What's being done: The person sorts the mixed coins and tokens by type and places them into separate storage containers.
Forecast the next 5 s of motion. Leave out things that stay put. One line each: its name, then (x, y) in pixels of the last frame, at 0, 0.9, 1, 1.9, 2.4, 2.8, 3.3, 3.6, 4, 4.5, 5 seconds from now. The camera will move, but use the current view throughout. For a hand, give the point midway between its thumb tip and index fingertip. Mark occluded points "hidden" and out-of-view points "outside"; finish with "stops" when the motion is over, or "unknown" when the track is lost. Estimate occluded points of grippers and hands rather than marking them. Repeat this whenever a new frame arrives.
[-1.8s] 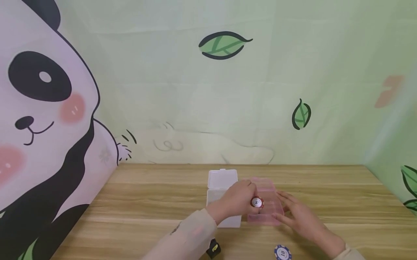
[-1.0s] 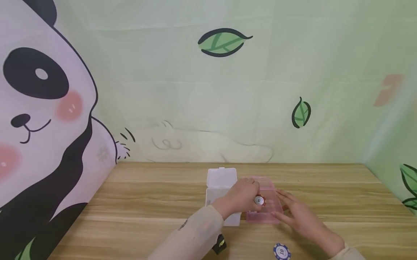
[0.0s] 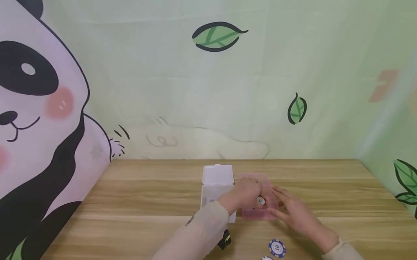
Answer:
left hand: (254, 196) (252, 192) (252, 192) (262, 214) (263, 239) (262, 243) (263, 250) (262, 252) (262, 251) (262, 250) (258, 244)

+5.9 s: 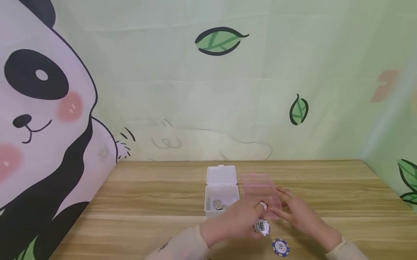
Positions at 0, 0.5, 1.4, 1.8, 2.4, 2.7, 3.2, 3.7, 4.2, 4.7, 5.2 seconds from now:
white and purple 500 poker chip: (261, 227) (259, 208) (257, 199) (258, 205) stops
left hand: (255, 219) (252, 203) (250, 195) (250, 195) (252, 194) (253, 195) (255, 198) (258, 206) (271, 236) (281, 251) (286, 259)

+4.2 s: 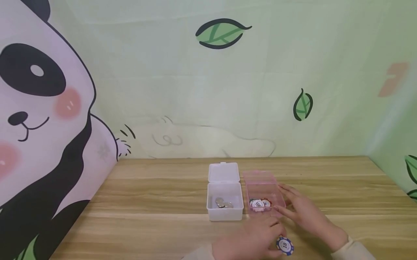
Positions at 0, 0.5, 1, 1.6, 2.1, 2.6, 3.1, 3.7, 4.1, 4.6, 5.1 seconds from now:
white 100 poker chip: hidden hidden hidden outside outside outside (287, 253) (277, 230) (265, 207) (261, 193) (261, 194)
left hand: (275, 235) (285, 249) (290, 258) (287, 255) (284, 250) (282, 249) (280, 244) (270, 222) (259, 200) (254, 190) (255, 191)

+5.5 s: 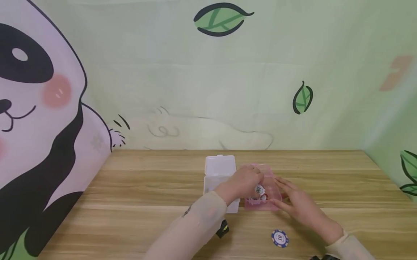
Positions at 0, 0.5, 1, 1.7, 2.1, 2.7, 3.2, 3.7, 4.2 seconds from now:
left hand: (253, 186) (254, 185) (256, 185) (264, 203) (268, 220) (272, 230) stops

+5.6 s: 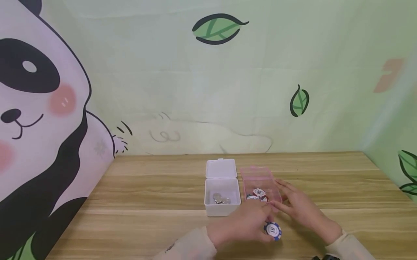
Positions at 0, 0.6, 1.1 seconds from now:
blue 10 poker chip: (272, 230) (264, 206) (257, 191)
left hand: (265, 221) (258, 200) (249, 188)

